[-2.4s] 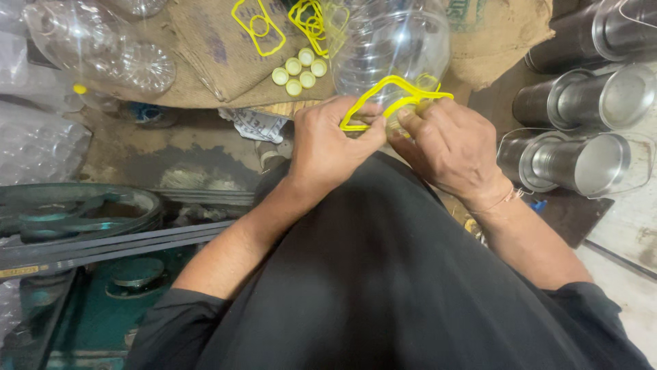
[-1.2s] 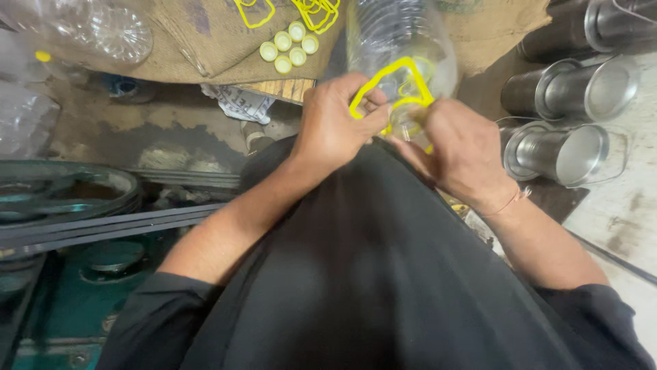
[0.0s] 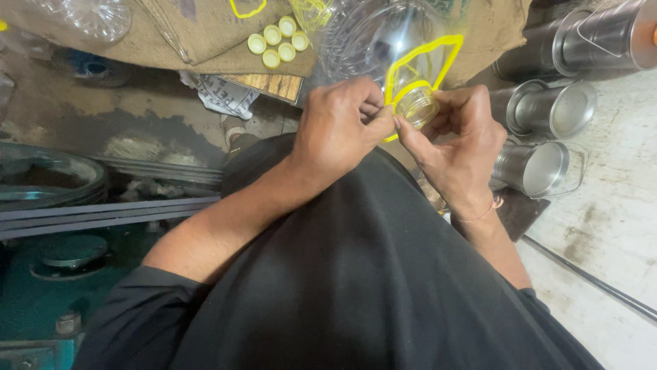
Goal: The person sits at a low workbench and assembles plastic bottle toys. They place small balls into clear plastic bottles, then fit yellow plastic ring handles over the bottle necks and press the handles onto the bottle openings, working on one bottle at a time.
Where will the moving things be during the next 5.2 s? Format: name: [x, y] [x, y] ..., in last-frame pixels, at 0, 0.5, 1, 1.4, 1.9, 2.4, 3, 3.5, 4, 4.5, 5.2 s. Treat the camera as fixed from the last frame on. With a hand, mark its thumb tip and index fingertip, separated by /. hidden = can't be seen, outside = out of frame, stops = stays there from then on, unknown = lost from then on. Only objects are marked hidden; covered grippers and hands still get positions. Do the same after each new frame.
large clear ribbed plastic bottle: [378, 46] [329, 54] [338, 54] [344, 50] [341, 45] [363, 27] [411, 24] [408, 26] [408, 24] [402, 73] [371, 66]
yellow plastic ring handle: [416, 87] [407, 87] [398, 84] [401, 83] [412, 80] [440, 62] [448, 76] [449, 74] [468, 67] [451, 96] [393, 46]
left hand: [393, 109]/[377, 106] [393, 103]/[384, 96] [379, 95]/[364, 86] [379, 87]/[367, 79] [384, 95]/[377, 93] [411, 78]/[412, 63] [414, 91]/[418, 79] [410, 96]/[407, 87] [420, 113]/[427, 77] [385, 107]/[388, 82] [283, 104]/[278, 87]
right hand: [399, 119]/[441, 102] [408, 102]/[432, 77] [391, 116]/[415, 79] [391, 115]/[418, 75] [402, 109]/[434, 78] [423, 99]/[463, 70] [412, 117]/[460, 91] [409, 115]/[459, 83] [460, 94]/[485, 68] [447, 114]/[470, 104] [396, 58]/[412, 37]

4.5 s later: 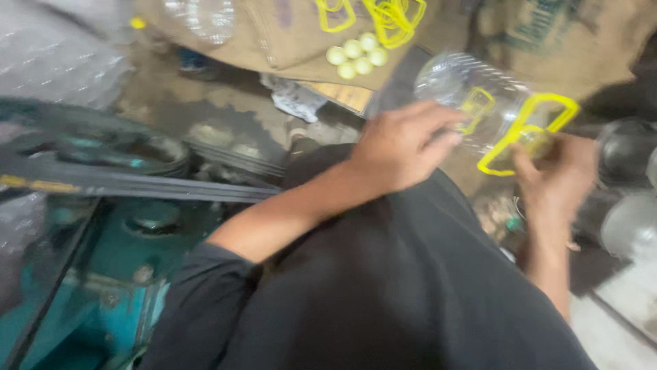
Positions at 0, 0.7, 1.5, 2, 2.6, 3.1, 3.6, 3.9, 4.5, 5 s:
large clear ribbed plastic bottle: [477, 103] [436, 92] [389, 65] [378, 46] [377, 53] [394, 55] [437, 65] [445, 102] [431, 78] [431, 79]
yellow plastic ring handle: [529, 134] [470, 74] [562, 144] [568, 135] [557, 135] [554, 122] [585, 123] [495, 112] [453, 75] [454, 73]
left hand: [454, 139]/[462, 115] [353, 122]/[352, 106] [317, 56]/[307, 15] [325, 81]/[273, 22] [321, 79]/[289, 21] [337, 89]/[306, 24] [344, 85]/[329, 26] [311, 79]/[299, 52] [260, 121]/[245, 102] [279, 87]/[277, 78]
right hand: [521, 151]/[551, 144] [474, 86]/[496, 67] [577, 171]/[624, 130] [576, 169]/[631, 123] [563, 165]/[612, 129] [587, 132]/[595, 109] [611, 134]/[628, 115] [502, 115]/[521, 100] [449, 78]/[460, 55] [471, 77]/[498, 54]

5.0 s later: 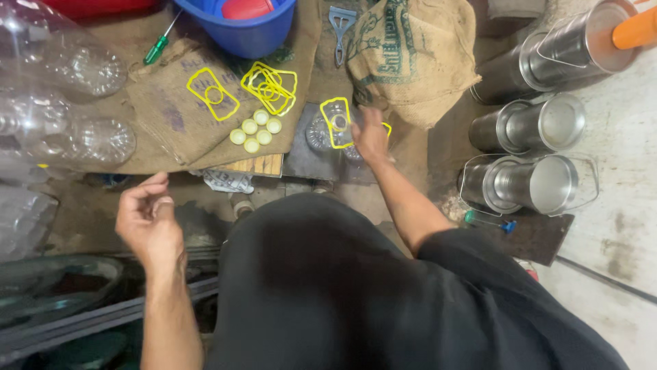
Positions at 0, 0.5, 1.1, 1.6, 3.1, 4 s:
large clear ribbed plastic bottle: [64, 132] [64, 132] [64, 132] [64, 132] [58, 144] [189, 142]
yellow plastic ring handle: [212, 95] [212, 95] [212, 95] [224, 119] [377, 154] [265, 147]
left hand: [170, 193]/[164, 187] [184, 140]/[185, 125] [235, 132]/[233, 122] [205, 99]/[203, 98] [24, 117]/[11, 120] [206, 160]/[83, 111]
right hand: [349, 123]/[360, 101] [376, 236]/[380, 247] [376, 262]/[376, 271] [386, 259]/[386, 265] [370, 168]/[386, 151] [257, 176]/[263, 129]

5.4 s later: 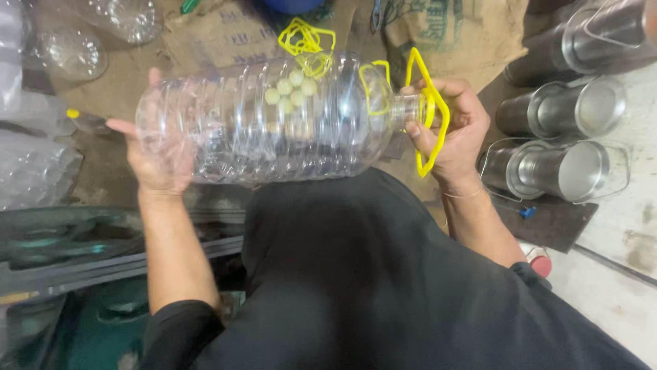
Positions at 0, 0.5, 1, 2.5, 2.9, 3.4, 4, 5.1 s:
large clear ribbed plastic bottle: [272, 120] [244, 143] [167, 208] [189, 184] [197, 177] [202, 179] [181, 186] [193, 170]
yellow plastic ring handle: [427, 111] [390, 125] [289, 150] [305, 142] [317, 143] [320, 146] [324, 151] [330, 154]
left hand: [110, 125]/[152, 77] [79, 157]/[113, 102] outside/[18, 221] [11, 255]/[50, 175] [20, 231]/[66, 159] [25, 241]/[66, 160] [3, 271]/outside [19, 194]/[73, 121]
right hand: [406, 122]/[425, 87] [377, 147]/[385, 106] [296, 178]/[280, 125] [310, 176]/[295, 116] [313, 181]/[316, 125] [315, 179]/[317, 121] [315, 169]/[316, 134] [331, 170]/[339, 126]

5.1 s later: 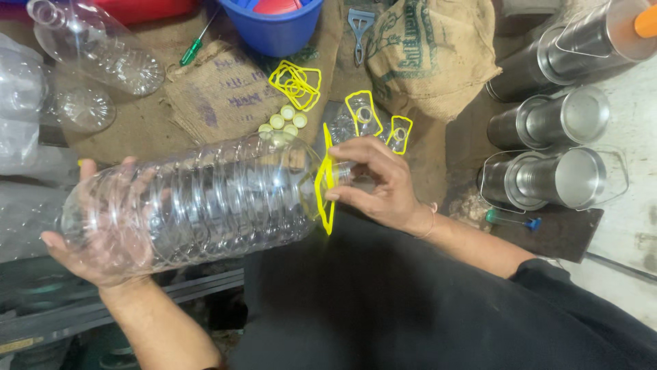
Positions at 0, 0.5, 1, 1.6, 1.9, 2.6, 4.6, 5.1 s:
large clear ribbed plastic bottle: [200, 203] [205, 205] [204, 205] [205, 206] [205, 205] [205, 202] hidden [377, 181]
yellow plastic ring handle: [327, 178] [329, 179] [329, 181] [328, 181] [327, 181] [323, 177] hidden [403, 188]
left hand: [42, 236]/[92, 167] [48, 230]/[99, 160] [49, 231]/[101, 163] [53, 230]/[105, 164] [51, 233]/[105, 166] [51, 232]/[103, 169] [162, 179]/[146, 172] [188, 145]/[179, 142]
right hand: [330, 193]/[334, 152] [335, 198]/[338, 159] [337, 197]/[336, 159] [340, 198]/[333, 158] [339, 197]/[334, 159] [340, 199]/[331, 154] [598, 205]/[609, 193] [400, 195]/[413, 186]

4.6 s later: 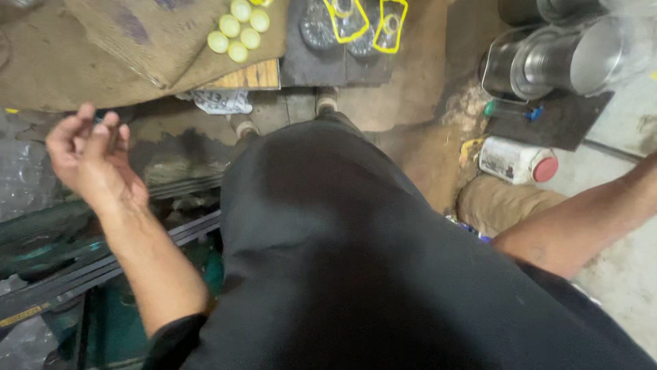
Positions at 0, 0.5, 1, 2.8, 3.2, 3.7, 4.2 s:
large clear ribbed plastic bottle: hidden [365, 86] [333, 60] [319, 53] stops
yellow plastic ring handle: hidden [395, 94] [350, 61] [330, 50] stops
yellow plastic ring handle: hidden hidden hidden outside outside [380, 16] [438, 51]
left hand: [102, 126]/[79, 121] [111, 81]/[98, 77] [112, 144]/[89, 133] outside [276, 49]/outside unknown
right hand: [629, 95]/[647, 78] [393, 100]/[407, 87] [346, 65]/[355, 48] [423, 160]/[431, 150] [284, 56]/[268, 30] [370, 35]/[392, 8] [421, 63]/[452, 38]

